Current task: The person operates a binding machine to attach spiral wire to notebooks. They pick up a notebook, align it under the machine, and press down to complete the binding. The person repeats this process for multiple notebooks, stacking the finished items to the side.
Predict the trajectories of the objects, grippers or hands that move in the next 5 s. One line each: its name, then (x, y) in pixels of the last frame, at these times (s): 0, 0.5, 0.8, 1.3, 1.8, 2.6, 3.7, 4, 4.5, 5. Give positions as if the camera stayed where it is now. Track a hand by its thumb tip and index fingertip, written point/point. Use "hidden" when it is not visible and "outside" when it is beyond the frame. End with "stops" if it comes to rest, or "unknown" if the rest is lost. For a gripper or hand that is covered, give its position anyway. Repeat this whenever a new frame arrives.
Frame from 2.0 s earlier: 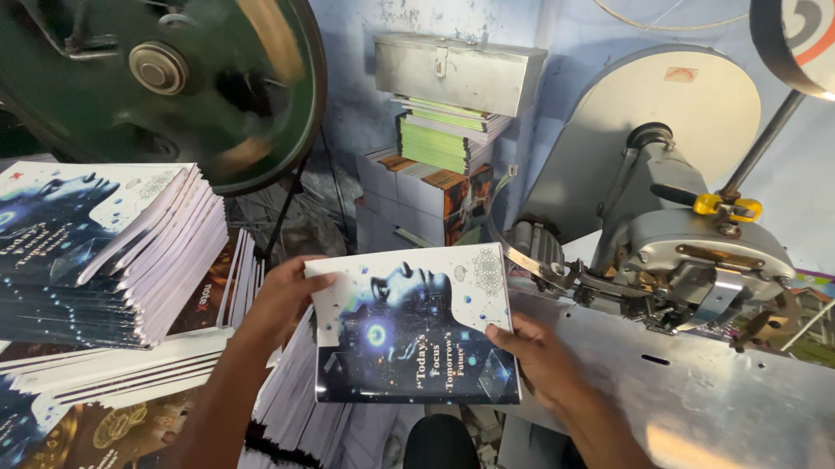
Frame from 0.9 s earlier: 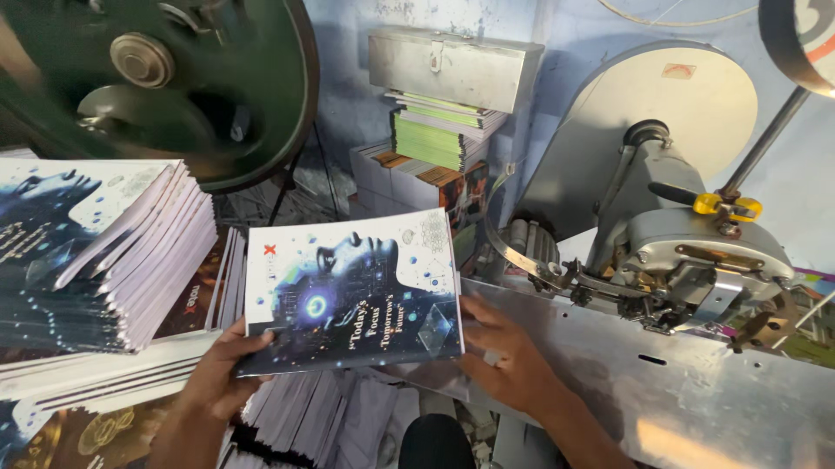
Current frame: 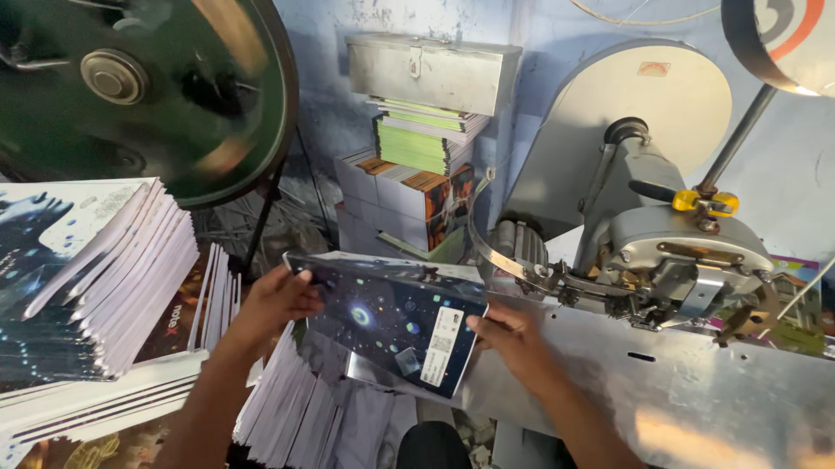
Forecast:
blue and white notebook with face cover: (389, 319) (412, 334) (415, 340) (432, 347) (462, 355) (543, 373) (566, 376) (568, 378) (587, 381) (625, 390)
left hand: (308, 273)/(315, 280) (353, 277)/(350, 287) (360, 282)/(349, 282) (378, 290)/(372, 255) (404, 294)/(397, 259) (475, 309)/(467, 274) (495, 317)/(488, 285) (496, 316)/(488, 282) (509, 321)/(512, 299) (547, 330)/(549, 307)
right hand: (474, 321)/(461, 308) (493, 304)/(491, 318) (498, 311)/(500, 322) (520, 318)/(519, 328) (550, 324)/(556, 337) (635, 338)/(637, 357) (670, 340)/(666, 322) (672, 340)/(668, 324) (683, 341)/(681, 325) (664, 348)/(670, 318)

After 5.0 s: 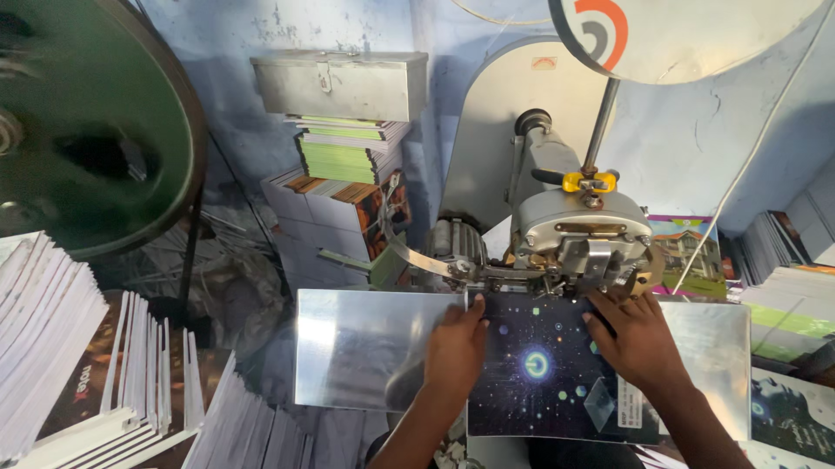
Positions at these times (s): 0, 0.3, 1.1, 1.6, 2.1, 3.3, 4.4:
blue and white notebook with face cover: (558, 366) (574, 368) (587, 370) (618, 370) (634, 373) (644, 370) (740, 355)
left hand: (483, 322)/(482, 299) (495, 324)/(495, 301) (507, 329)/(509, 303) (534, 336)/(535, 301) (551, 343)/(553, 310) (558, 347)/(556, 305) (755, 410)/(707, 360)
right hand: (588, 320)/(589, 291) (603, 322)/(603, 292) (611, 320)/(620, 307) (588, 313)/(589, 297) (602, 313)/(604, 296) (643, 345)/(631, 288) (812, 348)/(815, 332)

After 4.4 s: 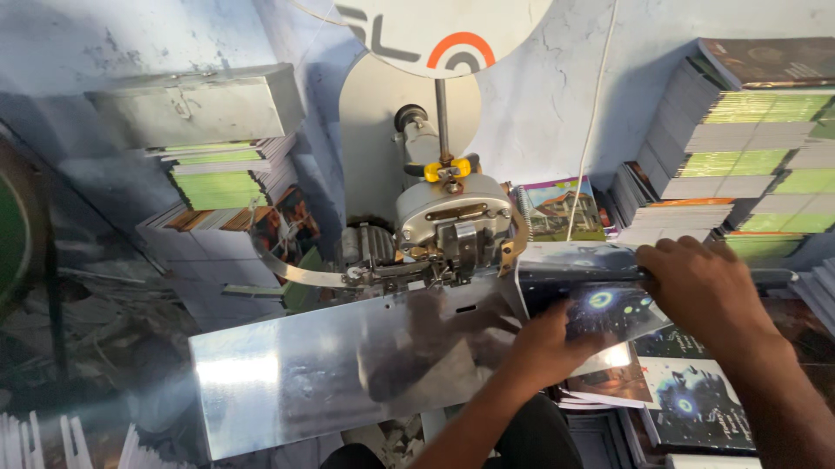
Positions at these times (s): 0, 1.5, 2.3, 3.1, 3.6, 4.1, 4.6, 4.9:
blue and white notebook with face cover: (598, 297) (709, 266) (699, 408) (658, 467) (592, 463) (592, 463) (592, 463) hidden
left hand: (612, 342)/(578, 307) (628, 285)/(624, 274) (575, 297)/(562, 284) (563, 302)/(554, 290) (558, 305)/(549, 293) (555, 311)/(548, 293) (502, 332)/(485, 295) (451, 339)/(442, 305)
right hand: (645, 279)/(645, 265) (749, 369)/(743, 360) (739, 450)/(732, 441) outside/(688, 466) (690, 464)/(674, 459) (665, 381)/(662, 367) (549, 340)/(559, 309) (513, 338)/(519, 305)

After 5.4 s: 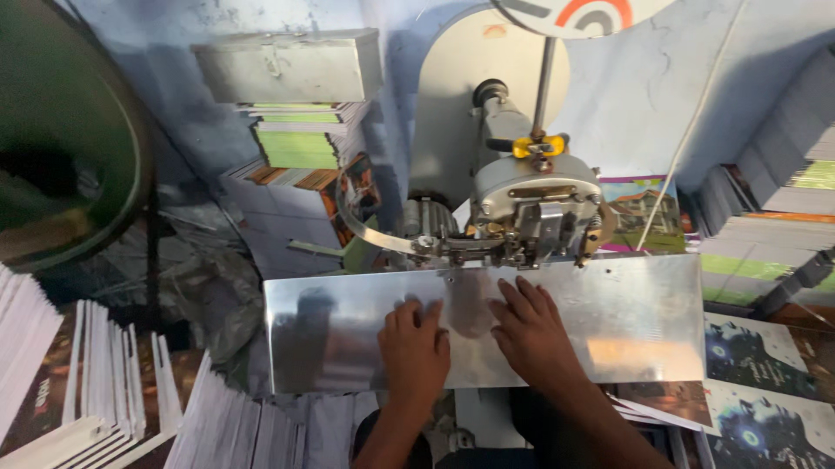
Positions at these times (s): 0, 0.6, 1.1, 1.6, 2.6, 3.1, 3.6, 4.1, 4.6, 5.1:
blue and white notebook with face cover: hidden outside outside outside outside outside (140, 383) (258, 363) (307, 371) (317, 357)
left hand: (444, 335)/(438, 302) (364, 343)/(356, 317) (131, 359)/(95, 328) outside (29, 431)/(24, 390) (138, 462)/(133, 411) (199, 438)/(176, 392) (235, 310)/(232, 269) (275, 326)/(262, 302) (211, 363)/(218, 350)
right hand: (496, 334)/(492, 305) (403, 317)/(394, 275) (384, 314)/(387, 270) (381, 316)/(384, 272) (326, 332)/(344, 291) (129, 374)/(124, 378) (265, 352)/(256, 342) (354, 342)/(344, 328) (394, 355)/(384, 339) (403, 346)/(392, 331)

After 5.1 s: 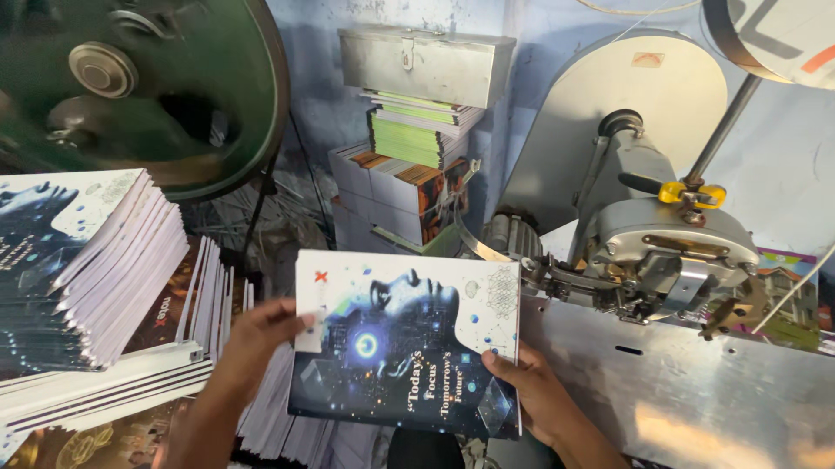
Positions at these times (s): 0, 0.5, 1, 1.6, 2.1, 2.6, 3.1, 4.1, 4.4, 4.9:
blue and white notebook with face cover: (406, 344) (381, 343) (350, 326) (357, 314) (376, 302) (402, 326) (422, 336) (532, 363) (550, 365) (563, 368)
left hand: (307, 321)/(312, 311) (303, 373)/(309, 341) (265, 373)/(273, 350) (202, 303)/(250, 311) (285, 276)/(293, 265) (334, 276)/(337, 273) (357, 280)/(348, 271) (454, 304)/(439, 301) (469, 306)/(452, 303) (483, 307)/(465, 305)
right hand: (488, 356)/(474, 339) (468, 345)/(468, 317) (465, 400)/(445, 364) (444, 363)/(427, 346) (461, 328)/(447, 321) (481, 299)/(479, 325) (500, 307)/(507, 336) (621, 331)/(626, 354) (638, 338)/(670, 344) (655, 347)/(660, 310)

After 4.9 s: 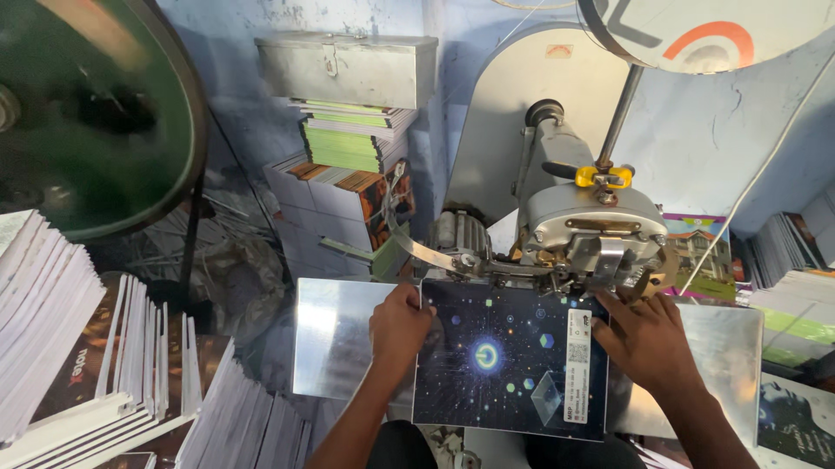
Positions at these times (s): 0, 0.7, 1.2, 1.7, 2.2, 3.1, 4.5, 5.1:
blue and white notebook with face cover: (511, 361) (516, 359) (553, 362) (575, 364) (582, 365) (643, 371) (678, 371) (735, 364)
left hand: (434, 309)/(416, 310) (436, 312)/(432, 286) (476, 316)/(479, 300) (495, 318)/(499, 302) (502, 319)/(506, 301) (555, 339)/(558, 313) (602, 376)/(585, 307) (711, 403)/(682, 348)
right hand: (598, 327)/(600, 290) (599, 327)/(600, 290) (590, 327)/(598, 292) (612, 328)/(618, 290) (621, 328)/(625, 291) (604, 312)/(606, 296) (678, 343)/(672, 287) (766, 361)/(762, 321)

